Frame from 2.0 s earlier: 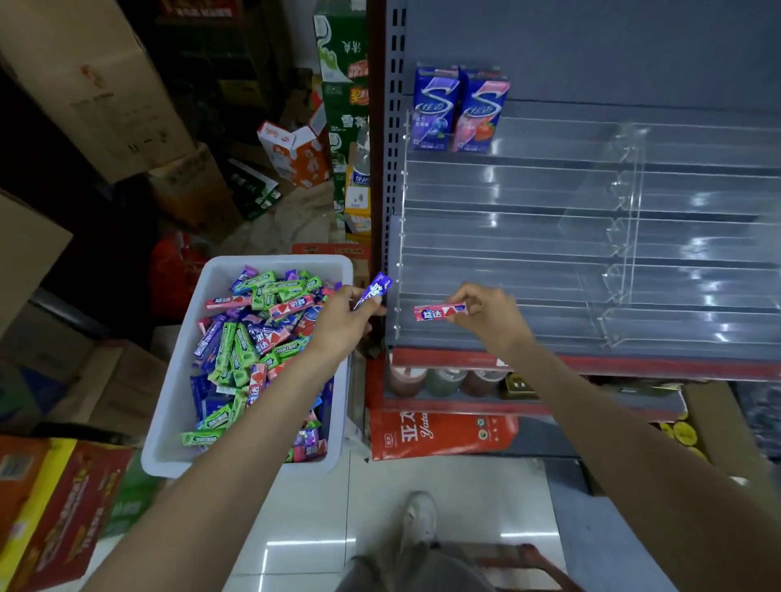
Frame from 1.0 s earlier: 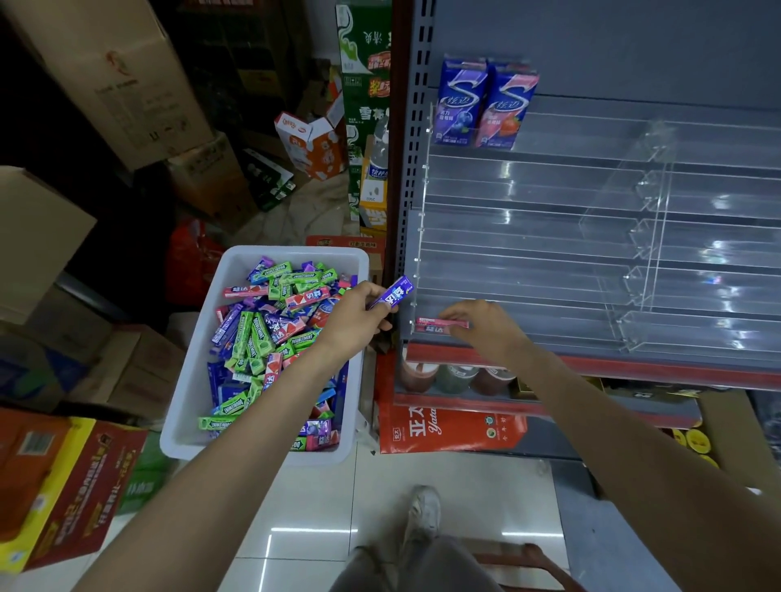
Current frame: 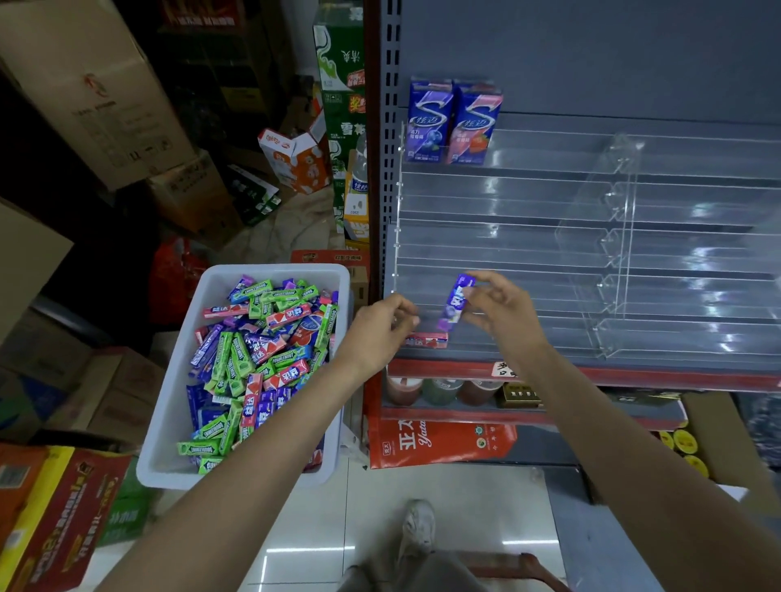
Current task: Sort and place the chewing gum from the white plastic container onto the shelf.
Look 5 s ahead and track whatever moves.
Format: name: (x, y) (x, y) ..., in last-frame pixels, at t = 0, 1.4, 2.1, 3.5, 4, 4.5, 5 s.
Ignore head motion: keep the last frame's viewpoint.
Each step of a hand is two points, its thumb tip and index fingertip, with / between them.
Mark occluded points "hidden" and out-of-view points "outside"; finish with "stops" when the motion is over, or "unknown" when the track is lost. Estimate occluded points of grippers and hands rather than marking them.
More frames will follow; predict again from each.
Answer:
blue-purple gum pack: (456, 302) (414, 333) hidden (423, 333) stops
green gum pack: hidden hidden hidden (273, 283) (331, 259) (448, 301) (412, 322)
green gum pack with blue end: hidden hidden hidden (241, 279) (318, 251) (399, 271) (368, 296)
left hand: (414, 318)/(414, 312) (385, 330)/(390, 308) (270, 304)/(276, 299) (238, 283)/(235, 283) (326, 266)/(313, 267) (396, 284)/(394, 282) (367, 307)/(364, 304)
right hand: (462, 293)/(459, 279) (429, 332)/(418, 323) (330, 294)/(316, 289) (296, 278)/(286, 269) (338, 258)/(340, 238) (440, 297)/(438, 284) (432, 326)/(406, 310)

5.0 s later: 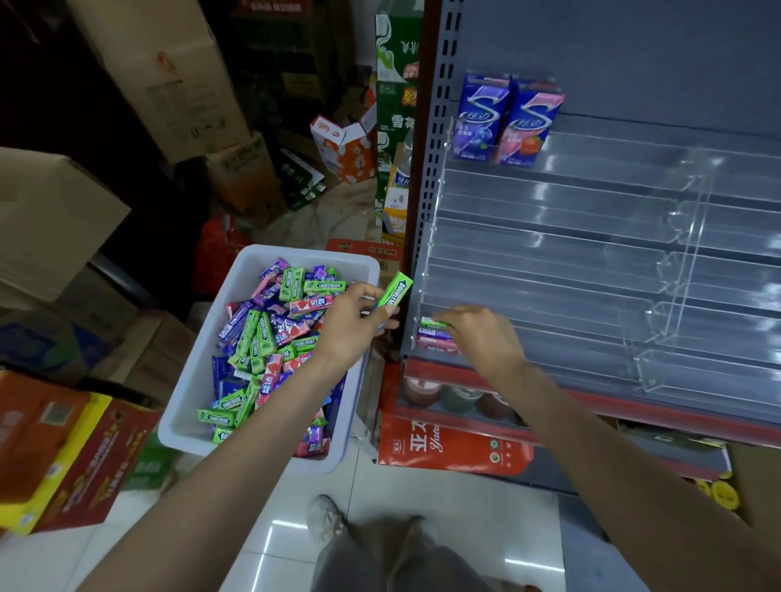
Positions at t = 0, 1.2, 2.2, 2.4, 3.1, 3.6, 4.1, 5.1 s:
green gum pack with blue end: (393, 293) (422, 304) (506, 332) (488, 325) (482, 333) (454, 325) stops
left hand: (391, 304)/(388, 300) (421, 315)/(421, 308) (431, 343)/(444, 321) (430, 342)/(443, 321) (426, 342)/(449, 313) (426, 343)/(442, 316) (387, 320)/(394, 301) (259, 286)/(263, 283)
right hand: (456, 332)/(431, 311) (468, 332)/(458, 319) (508, 327)/(508, 316) (494, 328)/(492, 312) (512, 337)/(508, 336) (480, 336)/(478, 325) (436, 315)/(430, 298) (309, 304)/(309, 296)

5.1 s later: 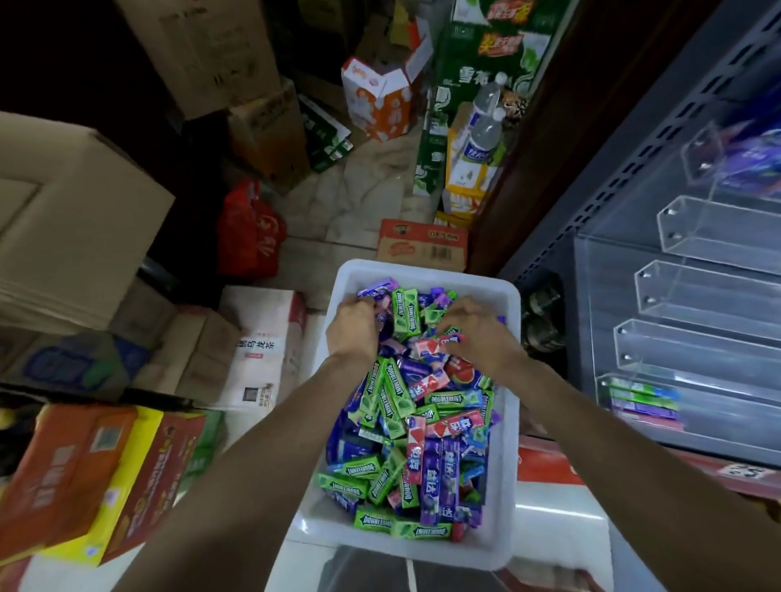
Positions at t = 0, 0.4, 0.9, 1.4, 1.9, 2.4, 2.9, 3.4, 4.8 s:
pink gum pack: (437, 343) (445, 325) (637, 362) (769, 430) (770, 430) (754, 429) (713, 436) (710, 435) (719, 438)
pink gum pack: hidden (408, 299) (582, 361) (697, 420) (676, 413) (680, 413) (679, 420) (701, 416) (706, 420)
left hand: (369, 315)/(369, 308) (403, 299)/(400, 298) (589, 381)/(599, 359) (707, 433)/(721, 411) (688, 426)/(697, 402) (695, 430)/(698, 402) (691, 433)/(702, 413) (714, 430)/(710, 411) (697, 435)/(700, 402)
right hand: (441, 345)/(436, 332) (449, 328)/(457, 323) (660, 381)/(648, 348) (780, 442)/(767, 414) (771, 433)/(740, 400) (754, 431)/(750, 415) (742, 428)/(709, 417) (731, 433)/(703, 414) (762, 425)/(739, 410)

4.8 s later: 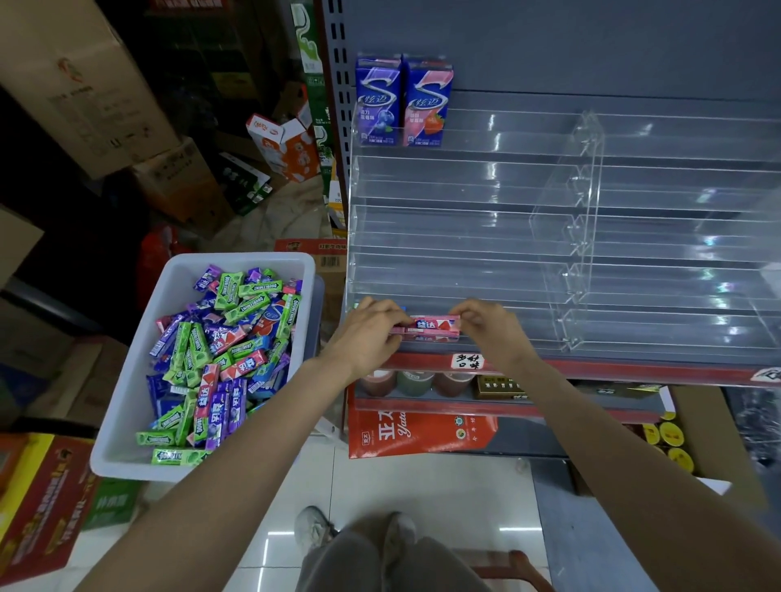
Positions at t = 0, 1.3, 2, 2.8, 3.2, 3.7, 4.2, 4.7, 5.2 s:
green Doublemint gum pack: hidden hidden hidden (258, 288) (256, 279) (258, 256) (424, 277) (446, 303) (432, 319)
green Doublemint gum pack: (228, 290) (228, 290) (228, 290) (228, 290) (238, 286) (230, 259) (386, 272) (396, 291) (402, 300)
left hand: (401, 330)/(412, 308) (407, 329)/(418, 304) (213, 301)/(220, 290) (221, 296)/(216, 291) (237, 290)/(227, 297) (230, 259)/(237, 253) (382, 282)/(384, 260) (393, 299)/(398, 282) (394, 309)/(402, 288)
right hand: (463, 319)/(452, 312) (442, 323)/(438, 314) (274, 292)/(271, 288) (266, 287)/(270, 283) (258, 278)/(267, 278) (268, 265)/(262, 258) (421, 300)/(417, 248) (457, 306)/(464, 299) (453, 319)/(438, 310)

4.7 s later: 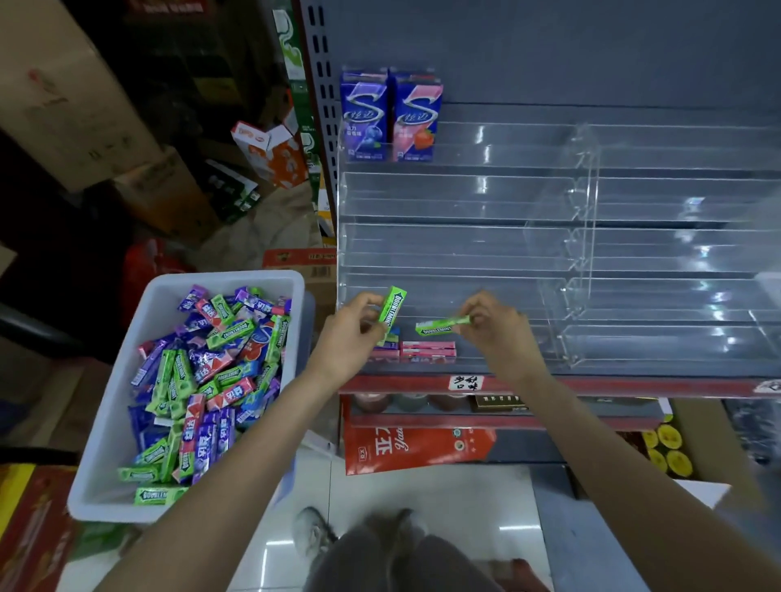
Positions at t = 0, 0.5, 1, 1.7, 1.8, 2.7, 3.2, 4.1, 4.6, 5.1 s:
green Doublemint gum pack: (442, 325) (428, 340) stops
green Doublemint gum pack: (389, 314) (395, 323) (421, 331) (486, 321) (487, 325) (447, 334) (424, 331) stops
left hand: (386, 323)/(391, 304) (387, 333)/(396, 310) (413, 337)/(416, 330) (427, 351)/(430, 322) (427, 350)/(430, 323) (420, 352)/(429, 322) (388, 330)/(393, 309) (172, 310)/(177, 287) (183, 293)/(188, 286) (163, 280)/(172, 276)
right hand: (454, 328)/(460, 320) (449, 340)/(434, 330) (442, 334)/(437, 318) (492, 316)/(490, 302) (484, 322)/(487, 311) (473, 343)/(476, 343) (429, 329)/(429, 312) (228, 304)/(242, 277) (251, 301)/(255, 285) (229, 284)/(225, 283)

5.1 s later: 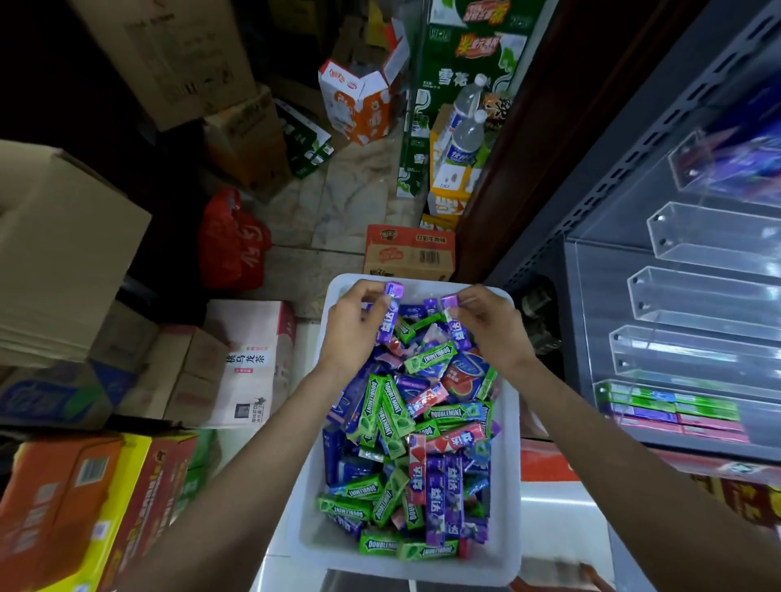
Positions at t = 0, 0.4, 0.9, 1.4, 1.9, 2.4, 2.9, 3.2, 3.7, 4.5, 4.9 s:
purple gum pack: (455, 322) (598, 340) outside (716, 389) (736, 399) (757, 409) outside stops
purple gum pack: (389, 314) (527, 333) (699, 360) (653, 371) (693, 380) (712, 378) (753, 350) (691, 360) (677, 369) (663, 363) (663, 363)
left hand: (386, 296)/(389, 289) (530, 337)/(541, 304) (694, 358)/(705, 328) (652, 369)/(657, 342) (693, 378)/(701, 353) (672, 375)/(668, 349) (655, 385)/(660, 358) (659, 383)/(662, 357) (662, 382)/(676, 344) (658, 375)/(650, 329) (645, 379)/(633, 334)
right hand: (455, 308)/(456, 308) (582, 325)/(580, 289) (773, 361)/outside (699, 369)/(676, 358) (702, 383)/(689, 353) (732, 363)/(735, 367) (764, 350)/(770, 342) (719, 357)/(706, 347) (709, 365)/(680, 353) (690, 378)/(671, 346) (684, 377)/(664, 343)

